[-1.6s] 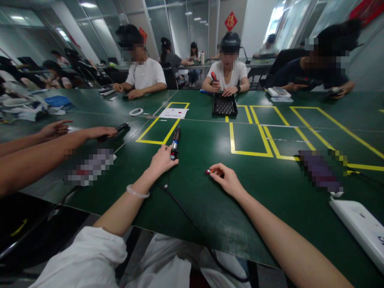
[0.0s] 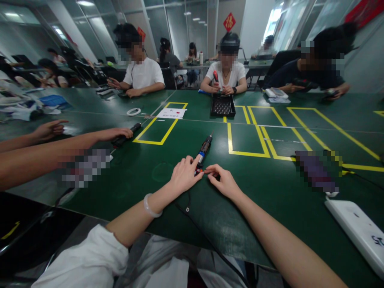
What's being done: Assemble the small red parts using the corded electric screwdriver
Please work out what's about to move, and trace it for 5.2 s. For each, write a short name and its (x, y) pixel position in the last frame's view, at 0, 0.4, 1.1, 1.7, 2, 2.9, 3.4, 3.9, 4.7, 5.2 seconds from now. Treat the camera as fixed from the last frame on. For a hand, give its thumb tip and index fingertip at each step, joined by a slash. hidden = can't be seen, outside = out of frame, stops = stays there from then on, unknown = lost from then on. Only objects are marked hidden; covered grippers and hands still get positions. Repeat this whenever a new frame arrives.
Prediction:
corded electric screwdriver: (203, 152) (180, 145) (153, 135) (150, 138) (150, 138) (150, 138) (150, 138) (150, 138) (156, 138) (188, 153)
left hand: (202, 172)/(201, 156) (179, 163)/(177, 149) (149, 148)/(144, 145) (207, 164)/(211, 162) (208, 167)/(211, 168) (207, 173)/(206, 169) (204, 174)/(204, 175) (197, 165)/(198, 166) (157, 156)/(154, 149) (192, 173)/(185, 161)

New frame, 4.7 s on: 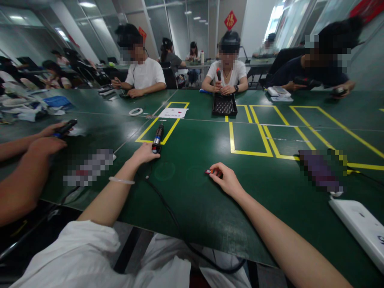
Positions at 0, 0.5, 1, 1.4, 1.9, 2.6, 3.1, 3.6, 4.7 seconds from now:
corded electric screwdriver: (158, 138) (191, 152) (208, 156) (208, 157) (206, 153) (160, 141) (154, 137) (152, 141) (152, 141)
small red part with metal tab: (209, 171) (209, 172) (211, 173) hidden hidden hidden hidden (190, 162) (211, 170)
left hand: (159, 156)/(156, 149) (194, 172)/(187, 160) (209, 181)/(204, 166) (208, 180)/(205, 160) (205, 175)/(202, 157) (159, 155)/(155, 144) (151, 153)/(148, 146) (191, 155)/(195, 156) (211, 172)/(209, 169)

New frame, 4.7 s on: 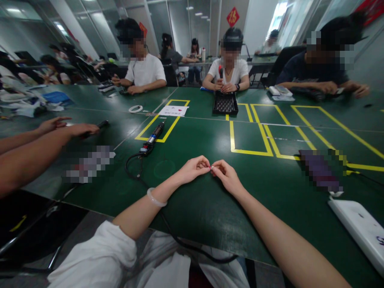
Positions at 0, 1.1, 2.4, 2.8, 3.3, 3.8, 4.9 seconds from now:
corded electric screwdriver: (152, 138) (152, 138) (157, 137) (186, 146) (210, 154) (210, 152) (154, 134)
left hand: (211, 170)/(209, 167) (207, 170)/(207, 173) (158, 154)/(153, 145) (187, 165)/(183, 153) (208, 177)/(208, 159) (210, 173)/(207, 157) (150, 148)/(147, 139)

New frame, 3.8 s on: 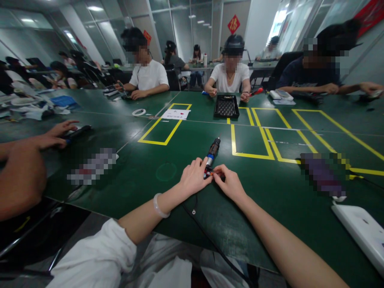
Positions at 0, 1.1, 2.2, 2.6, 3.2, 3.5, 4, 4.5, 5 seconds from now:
corded electric screwdriver: (211, 156) (158, 137) stops
small red part with metal tab: hidden hidden (205, 170) (212, 170) (212, 170) (212, 171) (213, 170) (211, 171) (210, 172)
left hand: (212, 176)/(208, 160) (153, 151)/(150, 142) (209, 168)/(209, 166) (213, 174)/(214, 170) (211, 173)/(213, 168) (209, 173)/(211, 172) (212, 173)/(213, 171) (207, 168)/(209, 168) (161, 153)/(156, 139)

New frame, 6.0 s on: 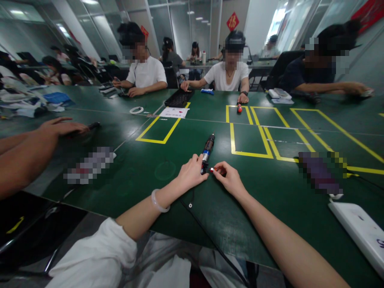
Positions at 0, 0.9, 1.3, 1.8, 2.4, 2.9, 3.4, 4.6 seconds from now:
corded electric screwdriver: (208, 152) (210, 153) (188, 145) (157, 136) stops
left hand: (207, 174)/(205, 158) (210, 172)/(208, 156) (184, 162)/(182, 149) (157, 148)/(152, 138) (172, 143)/(171, 144) (214, 169)/(215, 166) (211, 169)/(209, 169) (159, 153)/(155, 144)

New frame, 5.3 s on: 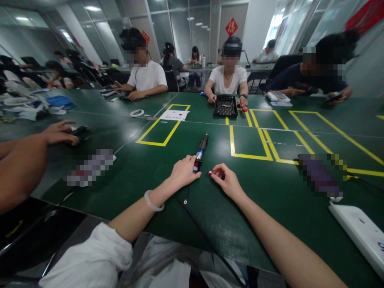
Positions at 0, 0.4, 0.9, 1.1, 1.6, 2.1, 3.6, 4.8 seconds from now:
corded electric screwdriver: (200, 152) (210, 158) (211, 157) (210, 156) (177, 146) (157, 137) (154, 140) (154, 140)
left hand: (200, 173)/(197, 159) (209, 180)/(208, 163) (211, 176)/(208, 162) (208, 175)/(206, 159) (173, 163)/(170, 151) (153, 150)/(150, 142) (209, 171)/(209, 173) (207, 176)/(207, 177)

